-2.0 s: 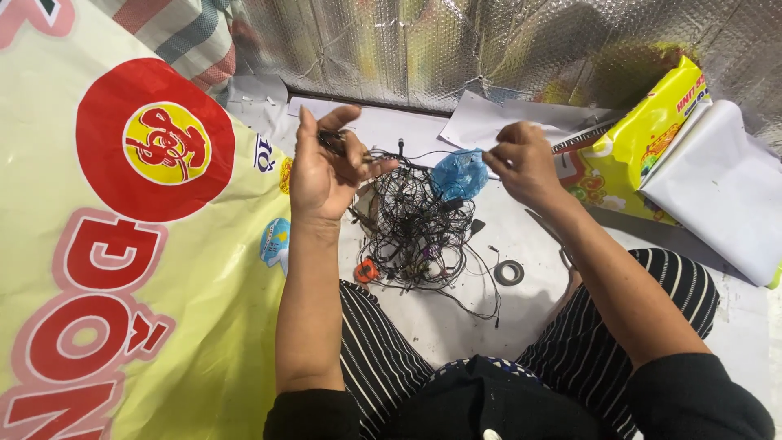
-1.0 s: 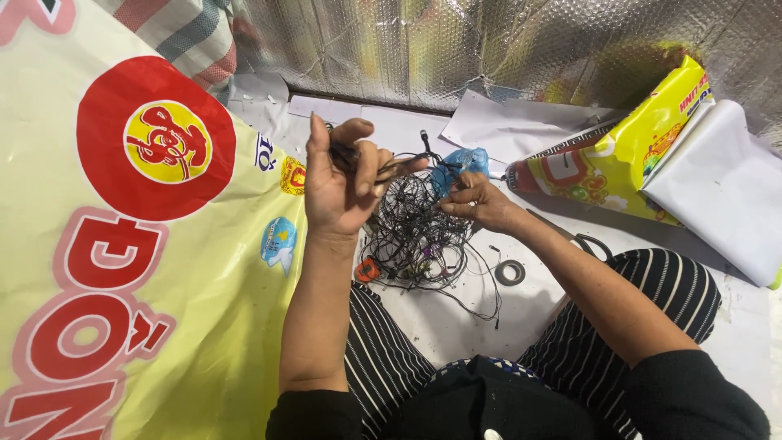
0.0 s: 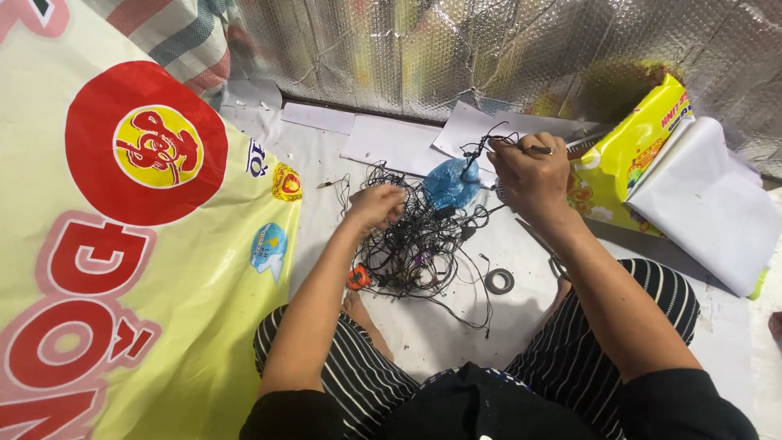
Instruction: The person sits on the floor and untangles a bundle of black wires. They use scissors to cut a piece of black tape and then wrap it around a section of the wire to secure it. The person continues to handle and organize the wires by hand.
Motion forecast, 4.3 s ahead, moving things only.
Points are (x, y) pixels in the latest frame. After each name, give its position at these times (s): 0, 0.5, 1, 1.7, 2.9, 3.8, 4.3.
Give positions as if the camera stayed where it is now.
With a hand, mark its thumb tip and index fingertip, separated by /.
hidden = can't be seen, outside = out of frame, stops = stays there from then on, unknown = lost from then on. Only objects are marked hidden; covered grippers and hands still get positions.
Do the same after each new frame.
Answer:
small bundle of black cable: (503, 143) (495, 173) (500, 171) (491, 175) (466, 191) (449, 167) (454, 160)
left hand: (403, 194)/(403, 194) (447, 148)/(482, 169) (457, 165)/(476, 187) (472, 184)/(477, 194) (456, 191)/(466, 194) (424, 167)/(439, 171) (425, 162)/(443, 163)
right hand: (491, 152)/(494, 149) (488, 181)/(491, 181) (504, 179)/(503, 174) (496, 175)/(498, 179) (478, 218)/(456, 209) (514, 179)/(509, 176) (471, 209)/(467, 201)

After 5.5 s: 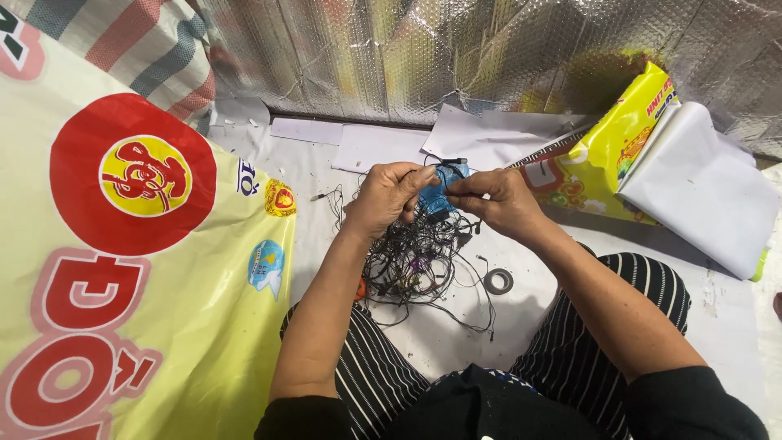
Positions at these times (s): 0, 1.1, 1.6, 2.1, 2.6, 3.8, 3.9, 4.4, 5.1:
small bundle of black cable: (440, 180) (445, 184) (450, 205) (458, 201) (450, 192) (437, 196) (438, 206) (451, 213) (442, 207)
left hand: (428, 170)/(435, 179) (428, 173)/(433, 179) (434, 186)/(438, 200) (447, 200)/(456, 209) (424, 181)/(437, 194) (393, 171)/(421, 180) (397, 173)/(420, 189) (446, 215)/(450, 216) (438, 208)/(438, 211)
right hand: (452, 202)/(446, 193) (470, 197)/(459, 192) (461, 239)/(447, 244) (452, 206)/(444, 202) (469, 192)/(465, 183) (460, 226)/(455, 220) (457, 233)/(450, 227) (456, 231)/(452, 226) (468, 197)/(451, 175)

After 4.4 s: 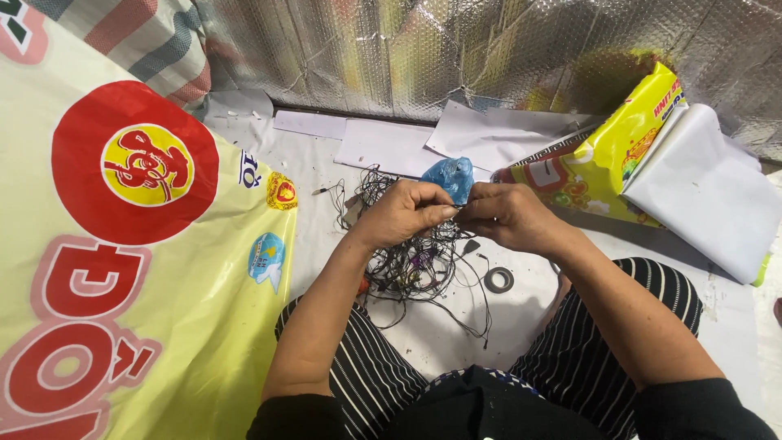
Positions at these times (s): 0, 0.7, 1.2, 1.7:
right hand: (461, 229)/(457, 224) (473, 194)/(457, 172) (467, 211)/(463, 209) (482, 218)/(485, 214)

